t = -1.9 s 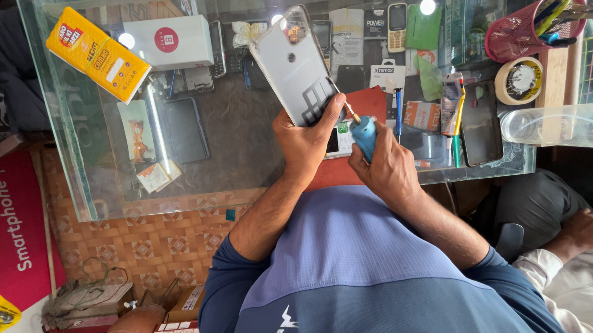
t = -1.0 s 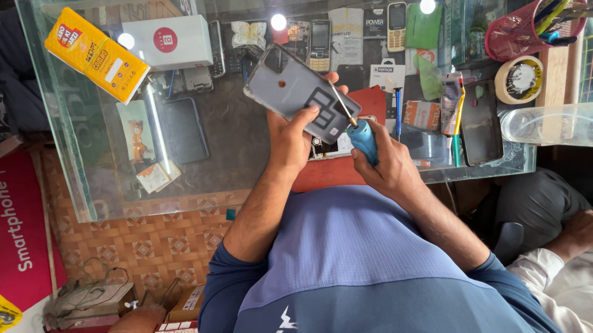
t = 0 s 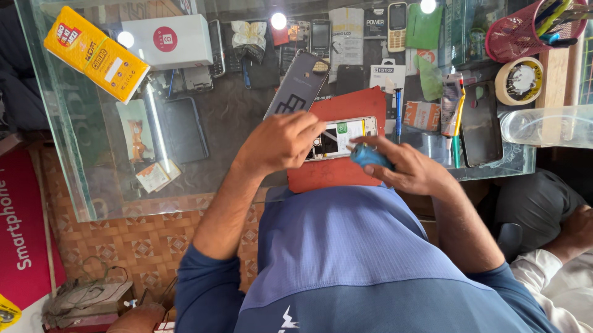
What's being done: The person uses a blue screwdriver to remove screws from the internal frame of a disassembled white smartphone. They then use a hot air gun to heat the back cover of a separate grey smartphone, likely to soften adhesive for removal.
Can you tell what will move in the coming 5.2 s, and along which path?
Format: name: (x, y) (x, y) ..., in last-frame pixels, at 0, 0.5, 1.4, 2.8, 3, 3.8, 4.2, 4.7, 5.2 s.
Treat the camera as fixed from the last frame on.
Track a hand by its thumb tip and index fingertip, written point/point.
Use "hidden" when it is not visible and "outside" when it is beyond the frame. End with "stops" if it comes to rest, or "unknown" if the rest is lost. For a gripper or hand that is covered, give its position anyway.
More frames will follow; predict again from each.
grey phone back cover: (298, 88) (298, 88) (298, 88) (298, 88) (298, 88) (305, 86) (290, 86) (301, 101) (302, 100)
blue electric screwdriver tool: (369, 157) (355, 182) (366, 184) (355, 193) (357, 194) (369, 151) (357, 154) (359, 150) (361, 150)
left hand: (312, 136)/(322, 122) (311, 167)/(302, 158) (287, 149)/(295, 125) (313, 162)/(295, 166) (276, 144)/(270, 152) (307, 98)/(286, 78) (302, 89)/(297, 76) (327, 103)/(324, 94) (328, 103)/(327, 96)
right hand: (367, 168)/(356, 141) (339, 185)/(345, 177) (351, 184)/(355, 176) (339, 198)/(346, 185) (344, 197)/(351, 186) (363, 162)/(370, 133) (354, 166)/(360, 134) (353, 162)/(365, 133) (357, 162)/(372, 132)

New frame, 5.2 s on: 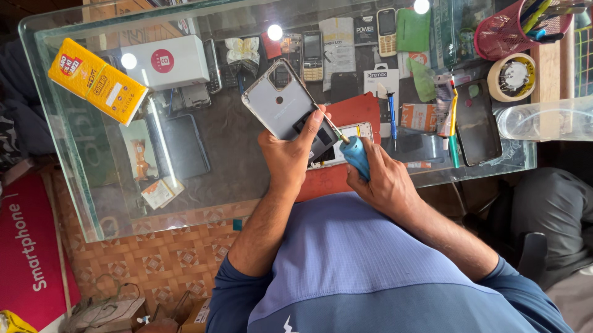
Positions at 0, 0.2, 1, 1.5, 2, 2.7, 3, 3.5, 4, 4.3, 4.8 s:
grey phone back cover: (290, 112) (288, 112) (289, 114) (288, 114) (290, 115) (287, 118) (292, 124) (297, 129) stops
left hand: (316, 113)/(315, 106) (317, 113)/(316, 107) (319, 111)/(316, 108) (319, 112)/(318, 109) (321, 115)/(321, 114) (296, 111)/(292, 84) (303, 106)/(295, 94) (319, 112)/(311, 101) (316, 110)/(305, 103) stops
right hand: (351, 168)/(364, 137) (350, 167)/(362, 137) (348, 167)/(361, 136) (347, 165)/(362, 135) (345, 166)/(360, 135) (344, 166)/(358, 133) (343, 164)/(357, 134) (341, 162)/(354, 127) (345, 161)/(358, 127) stops

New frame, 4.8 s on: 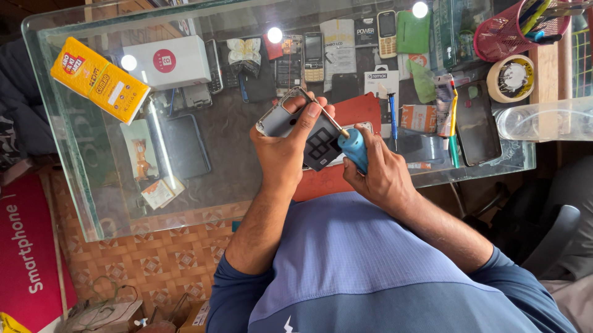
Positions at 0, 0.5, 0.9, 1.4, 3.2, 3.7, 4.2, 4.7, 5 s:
grey phone back cover: (299, 128) (265, 116) (269, 113) stops
blue electric screwdriver tool: (353, 148) (356, 149) (341, 161) (330, 179) (307, 176) (314, 174) (314, 164) (324, 170) (332, 174)
metal tweezers: hidden hidden hidden hidden hidden (341, 152) (352, 140) (345, 151) (350, 154)
left hand: (314, 107)/(309, 102) (276, 92)/(245, 64) (348, 131)/(353, 133) (349, 179)/(342, 182) (326, 137)/(331, 140) (331, 135)/(327, 121) (325, 156)/(325, 160) (332, 170)/(330, 174) (340, 173)/(335, 185)
right hand: (347, 160)/(360, 124) (350, 158)/(354, 128) (343, 168)/(353, 150) (369, 161)/(375, 154) (565, 17)/(560, 31) (347, 156)/(342, 142) (353, 147)/(350, 142) (351, 152)/(349, 158) (359, 156)/(358, 168)

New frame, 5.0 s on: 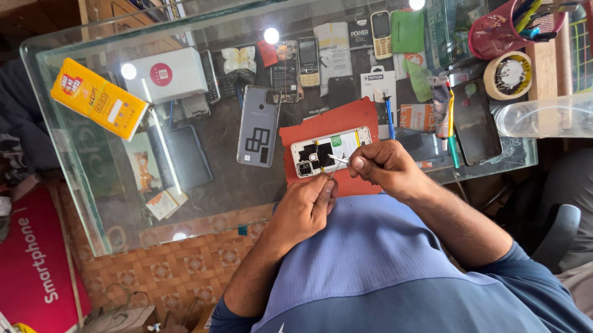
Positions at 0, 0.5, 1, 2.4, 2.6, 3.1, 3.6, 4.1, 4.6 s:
grey phone back cover: (258, 127) (258, 127) (258, 127) (272, 145) (272, 147) (279, 146) (282, 147) (285, 151) (287, 151)
blue electric screwdriver tool: (326, 182) (295, 224) (280, 194) (334, 159) (334, 158) (336, 157) stops
metal tweezers: (345, 161) hidden hidden (400, 104) stops
left hand: (334, 182)/(331, 193) (313, 182)/(318, 185) (279, 154)/(291, 162) (274, 128)/(262, 116) (276, 128)/(273, 107) (298, 124)/(294, 114) (301, 126)/(298, 115) (303, 126)/(304, 117) (307, 126)/(307, 117)
right hand: (354, 162)/(354, 174) (372, 118)/(366, 127) (402, 83)/(401, 84) (333, 172)/(334, 142) (333, 171)/(336, 136) (333, 170)/(340, 137) (335, 168)/(343, 135) (333, 168)/(341, 136) (335, 166)/(347, 134)

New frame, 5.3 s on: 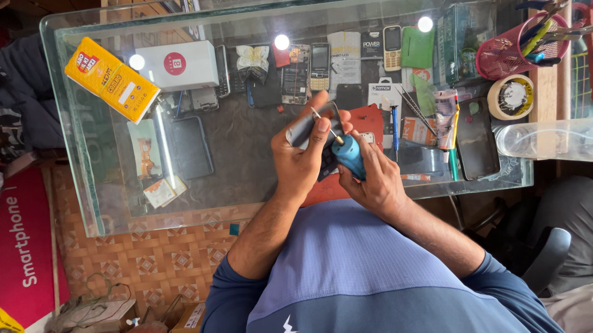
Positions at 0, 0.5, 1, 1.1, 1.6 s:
blue electric screwdriver tool: (347, 154) (347, 153) (349, 153) (350, 151) (368, 149)
left hand: (326, 122)/(324, 95) (329, 121)/(331, 103) (329, 119)/(328, 103) (330, 119)/(329, 103) (270, 99)/(316, 81)
right hand: (343, 165)/(358, 132) (341, 164)/(360, 130) (340, 163)/(361, 129) (341, 163)/(363, 128) (363, 165)/(365, 136)

